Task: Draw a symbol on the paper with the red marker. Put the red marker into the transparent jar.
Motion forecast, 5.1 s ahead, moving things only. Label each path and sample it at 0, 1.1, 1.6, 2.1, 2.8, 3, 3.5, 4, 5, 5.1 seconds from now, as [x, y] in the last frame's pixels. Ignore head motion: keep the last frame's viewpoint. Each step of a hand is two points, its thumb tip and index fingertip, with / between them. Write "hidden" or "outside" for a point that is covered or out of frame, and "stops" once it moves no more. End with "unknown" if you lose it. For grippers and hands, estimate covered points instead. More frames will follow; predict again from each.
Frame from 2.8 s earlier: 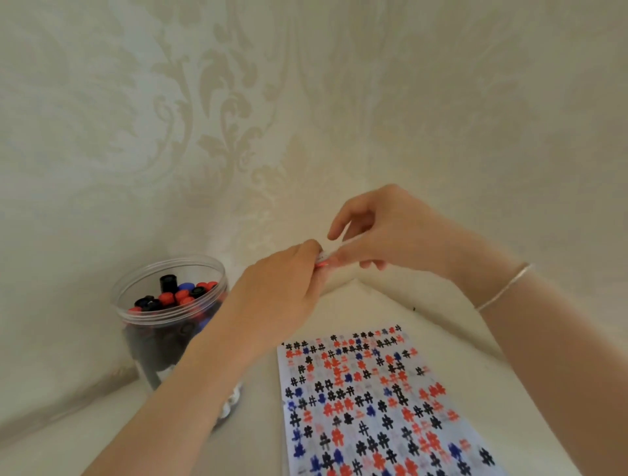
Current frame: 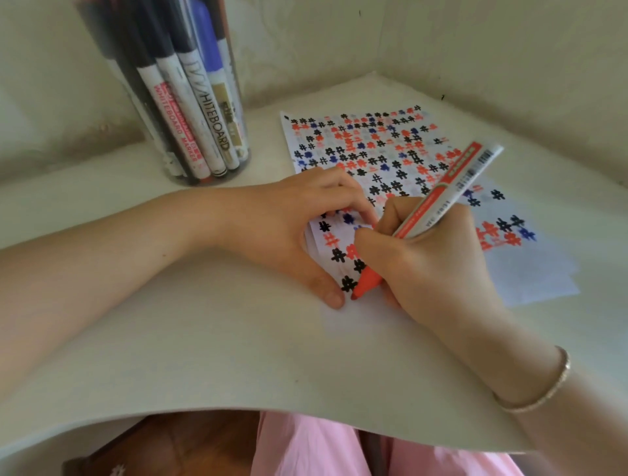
red whiteboard marker: [432, 209] [428, 213] [428, 208] [537, 98] [441, 116] [406, 128] [367, 110] [339, 127] outside outside
red marker cap: hidden hidden hidden [317, 174] [334, 159] [334, 162] [307, 141] [269, 112] hidden hidden
left hand: [362, 283]/[389, 224] [357, 300]/[387, 225] [362, 298]/[390, 223] [351, 206]/[370, 161] [349, 182]/[341, 147] [350, 181]/[349, 149] [335, 100]/[339, 131] [335, 80]/[330, 135] unknown
right hand: [362, 238]/[385, 250] [357, 245]/[381, 256] [363, 240]/[388, 253] [417, 80]/[448, 103] [401, 99]/[408, 109] [373, 114]/[391, 121] [413, 47]/[407, 86] [376, 73]/[388, 127] outside outside

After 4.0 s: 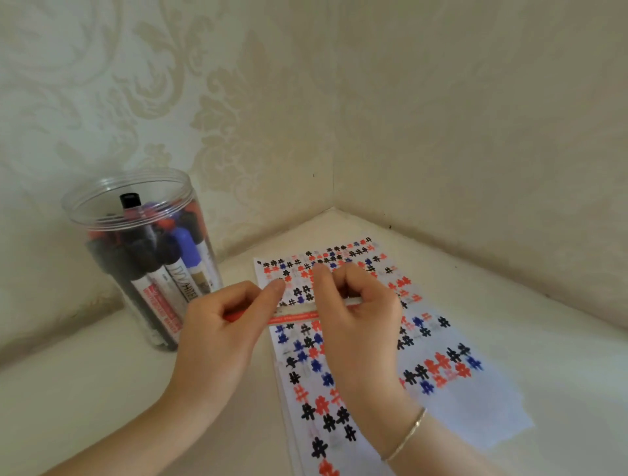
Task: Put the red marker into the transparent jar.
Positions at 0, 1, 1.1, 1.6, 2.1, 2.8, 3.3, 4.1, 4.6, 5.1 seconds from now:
red whiteboard marker: [292, 314] [23, 43] outside outside [38, 126] [53, 147] [200, 171] [173, 179] [165, 146] [194, 146]
red marker cap: [234, 315] outside outside outside outside [34, 89] [234, 153] [211, 164] [195, 116] [218, 110]
transparent jar of markers: [152, 263] [152, 263] [152, 263] [152, 263] [152, 263] [152, 263] [162, 265] [179, 266] [193, 262] [195, 260]
left hand: [284, 286]/[287, 318] outside outside outside [52, 63]/[47, 25] [83, 138]/[85, 47] [120, 225]/[154, 191] [149, 248]/[144, 227] [148, 209]/[151, 222] [137, 220]/[164, 220]
right hand: [318, 263]/[331, 312] [140, 93]/[136, 103] [146, 135]/[126, 140] [110, 230]/[84, 212] [131, 212]/[114, 190] [128, 221]/[114, 210] [166, 204]/[137, 196] [109, 208]/[86, 203] [120, 163]/[133, 152] [131, 174]/[156, 140]

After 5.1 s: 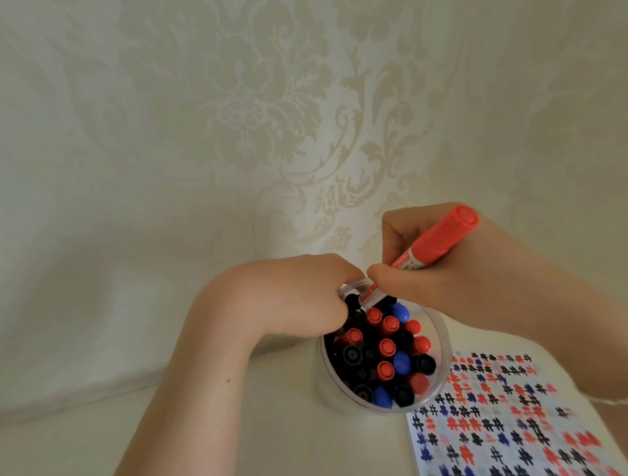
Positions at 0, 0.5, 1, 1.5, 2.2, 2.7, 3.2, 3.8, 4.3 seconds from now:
red whiteboard marker: [412, 259] [426, 256] [442, 258] [435, 257] [429, 257] [401, 267] [392, 266] [379, 291] hidden
red marker cap: [444, 235] [462, 232] [488, 235] [480, 233] [469, 238] [418, 251] [401, 255] [379, 290] hidden
transparent jar of markers: [378, 353] [379, 349] [384, 354] [390, 350] [384, 346] [387, 351] [385, 350] [376, 341] [367, 332]
left hand: [340, 303]/[367, 314] [340, 293]/[360, 303] [351, 292]/[351, 293] [357, 303]/[365, 300] [354, 290]/[357, 287] [362, 288]/[359, 293] [379, 288]/[376, 301] [366, 296]/[388, 290] [354, 278]/[372, 289]
right hand: [355, 272]/[378, 246] [387, 264]/[410, 273] [381, 255]/[411, 273] [384, 254]/[409, 272] [376, 254]/[404, 269] [358, 282]/[369, 281] [370, 256]/[401, 243] [373, 292]/[361, 291] [360, 288]/[338, 288]

